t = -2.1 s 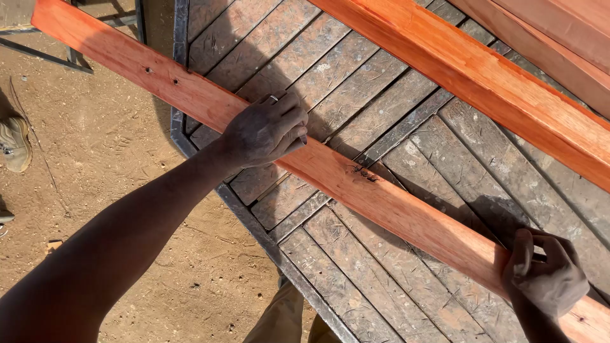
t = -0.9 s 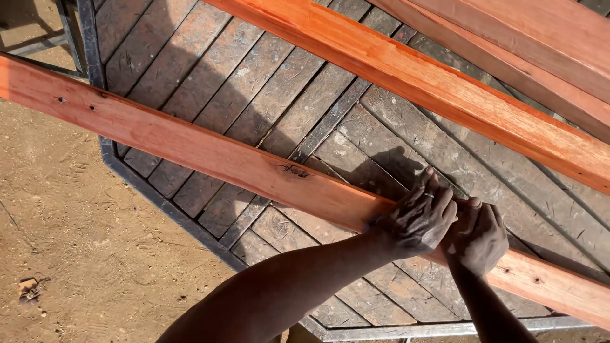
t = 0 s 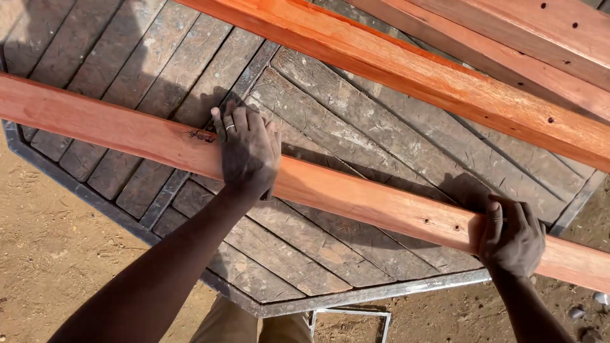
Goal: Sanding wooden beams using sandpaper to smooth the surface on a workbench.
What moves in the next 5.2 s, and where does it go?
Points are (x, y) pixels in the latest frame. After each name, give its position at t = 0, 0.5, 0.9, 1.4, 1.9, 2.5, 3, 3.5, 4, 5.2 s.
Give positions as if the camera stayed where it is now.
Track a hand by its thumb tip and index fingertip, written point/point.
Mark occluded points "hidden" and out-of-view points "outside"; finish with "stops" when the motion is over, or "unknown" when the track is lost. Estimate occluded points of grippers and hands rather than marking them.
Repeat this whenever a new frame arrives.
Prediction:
pale orange wooden beam with black marking: (200, 150) (199, 151) (203, 153) (208, 156) (101, 128) outside outside outside outside outside
purple sandpaper sheet: (266, 193) (190, 171) (130, 154) (54, 131) hidden hidden hidden outside outside outside
left hand: (286, 132)/(272, 127) (336, 140)/(323, 133) (179, 99)/(159, 86) (21, 61)/(2, 57) outside outside outside outside outside outside

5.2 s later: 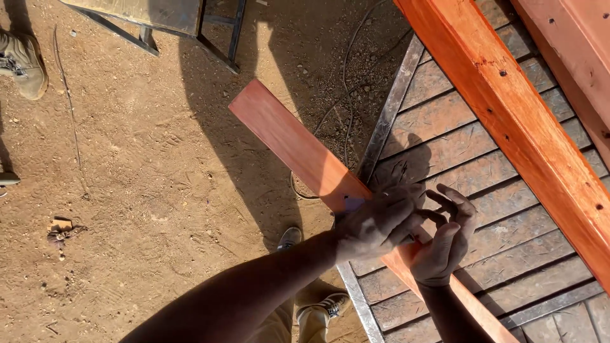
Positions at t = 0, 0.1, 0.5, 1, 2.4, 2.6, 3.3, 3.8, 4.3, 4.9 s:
pale orange wooden beam with black marking: (481, 319) (497, 327) (503, 341) outside outside outside outside outside (444, 301) (410, 262)
purple sandpaper sheet: (350, 209) (314, 166) (366, 229) (337, 177) (486, 274) (452, 292) (399, 233) (375, 218) (367, 196) (312, 148)
left hand: (418, 213)/(411, 210) (381, 156)/(374, 157) (443, 245)/(437, 230) (416, 166)/(396, 158) (257, 104)/(240, 109) (256, 105)/(234, 108) (262, 105)/(244, 106) (260, 107)/(244, 108) (258, 106)/(243, 108) (250, 107)/(237, 107)
right hand: (459, 221)/(451, 190) (452, 224)/(451, 193) (482, 226)/(473, 198) (477, 236)/(473, 203) (492, 258)/(490, 279) (464, 285)/(460, 279) (410, 226)/(422, 235) (382, 204)/(388, 198) (367, 182)/(377, 183) (308, 133)/(324, 135)

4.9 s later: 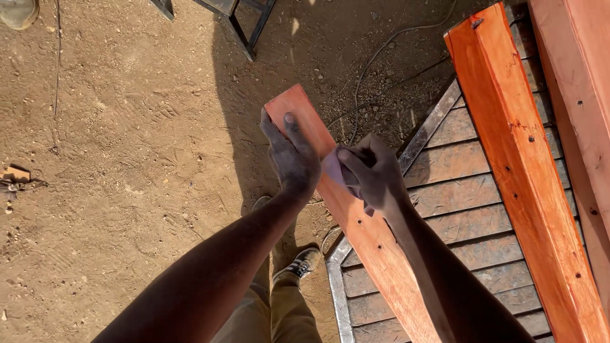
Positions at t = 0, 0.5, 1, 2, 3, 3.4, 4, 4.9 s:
pale orange wooden beam with black marking: (408, 300) (389, 278) (376, 272) (382, 278) outside outside outside outside
purple sandpaper sheet: (335, 169) (294, 110) (291, 107) (296, 106) outside outside outside outside
left hand: (285, 114)/(266, 108) (280, 120)/(262, 111) (277, 120)/(260, 108) (280, 121)/(262, 110) (300, 114)/(265, 110) (387, 168)/(383, 130) (420, 208)/(376, 187) (417, 209)/(385, 195)
right hand: (335, 154)/(350, 159) (298, 99)/(316, 91) (305, 92)/(322, 95) (308, 96)/(327, 106) outside outside outside outside

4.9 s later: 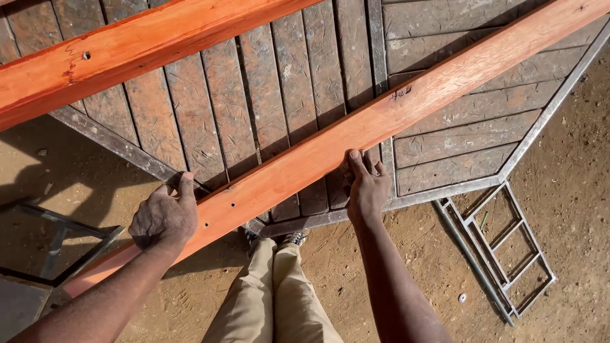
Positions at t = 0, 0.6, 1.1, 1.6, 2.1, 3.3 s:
purple sandpaper sheet: (349, 174) (367, 165) (319, 191) (318, 192) (296, 195) (375, 148)
right hand: (354, 150)/(367, 158) (370, 133)/(371, 150) (336, 159)/(339, 171) (322, 172)/(337, 194) (304, 172)/(322, 193) (392, 122)/(392, 127)

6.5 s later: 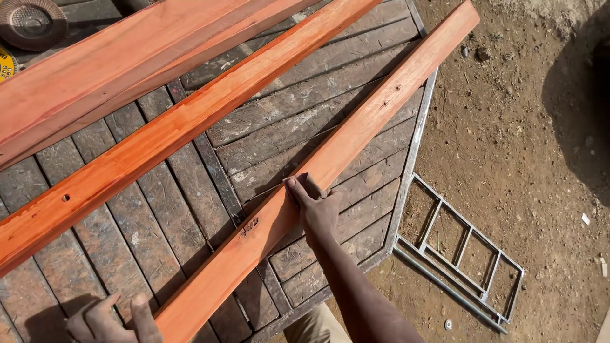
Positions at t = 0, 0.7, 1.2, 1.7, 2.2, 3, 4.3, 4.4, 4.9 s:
pale orange wooden beam with black marking: (257, 233) (315, 173) (321, 173) (322, 167) (317, 171) (320, 167) (240, 215) (235, 216) (213, 208)
purple sandpaper sheet: (301, 187) (406, 100) (427, 80) (456, 53) (441, 62) (462, 34) (468, 281) (448, 285) (440, 299)
left hand: (181, 279)/(157, 267) (342, 156)/(320, 155) (342, 160)/(320, 155) (338, 162)/(317, 155) (335, 163)/(315, 157) (335, 161)/(314, 156) (205, 319)/(188, 273) (210, 320)/(185, 270) (179, 312)/(157, 268)
right hand: (293, 176)/(327, 192) (410, 90)/(412, 100) (430, 71)/(427, 82) (453, 48)/(448, 61) (449, 49)/(441, 65) (473, 18)/(462, 44) (483, 289)/(482, 279) (464, 293)/(463, 280) (453, 299)/(451, 285)

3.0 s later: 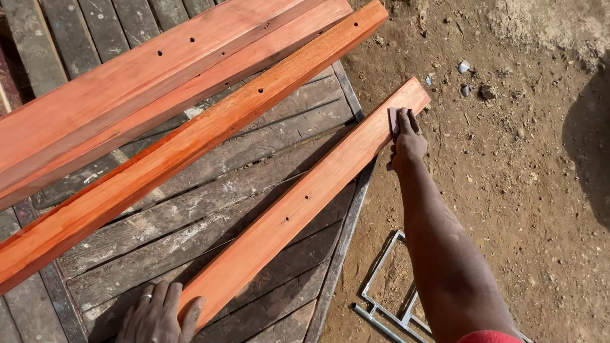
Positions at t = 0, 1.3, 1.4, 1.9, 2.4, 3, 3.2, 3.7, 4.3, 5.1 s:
pale orange wooden beam with black marking: (234, 267) (137, 320) (128, 324) (88, 327) outside (93, 317) stops
purple sandpaper sheet: (396, 122) outside outside outside outside outside outside outside outside outside
left hand: (204, 299)/(182, 289) outside outside outside outside outside outside outside outside outside
right hand: (404, 108)/(401, 130) outside outside outside outside outside outside outside outside outside

